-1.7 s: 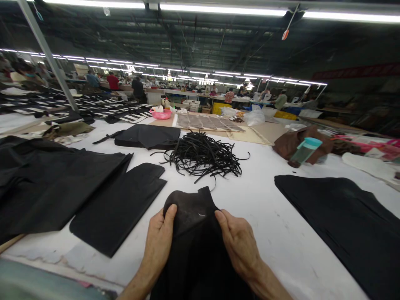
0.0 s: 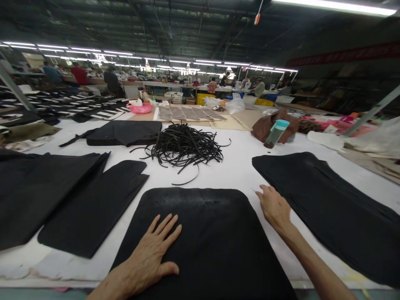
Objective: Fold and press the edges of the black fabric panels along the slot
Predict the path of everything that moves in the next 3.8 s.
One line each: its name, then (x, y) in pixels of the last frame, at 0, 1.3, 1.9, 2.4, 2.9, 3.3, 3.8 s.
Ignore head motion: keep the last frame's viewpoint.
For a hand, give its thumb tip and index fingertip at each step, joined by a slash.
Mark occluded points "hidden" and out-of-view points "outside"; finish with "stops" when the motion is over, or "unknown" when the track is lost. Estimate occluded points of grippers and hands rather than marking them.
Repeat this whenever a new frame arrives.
black fabric panel with slot: (200, 246) (195, 243) (192, 242) (190, 236) (190, 238) (193, 240) (190, 247)
left hand: (178, 271)/(184, 226) (144, 267)/(149, 249) (170, 202)/(168, 207) (170, 195)/(166, 203) stops
right hand: (256, 192)/(257, 188) (239, 254)/(234, 261) (200, 206)/(204, 205) (202, 190)/(205, 194) (202, 193)/(209, 196) (219, 199)/(220, 202) (232, 196)/(232, 198)

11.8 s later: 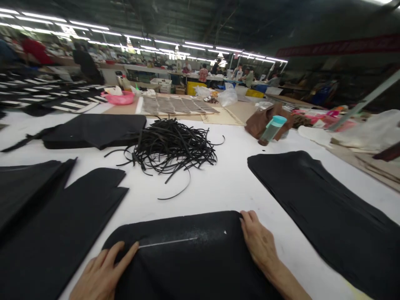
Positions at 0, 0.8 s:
black fabric panel with slot: (184, 265) (176, 230)
right hand: (244, 222)/(239, 218) (186, 181)/(178, 177)

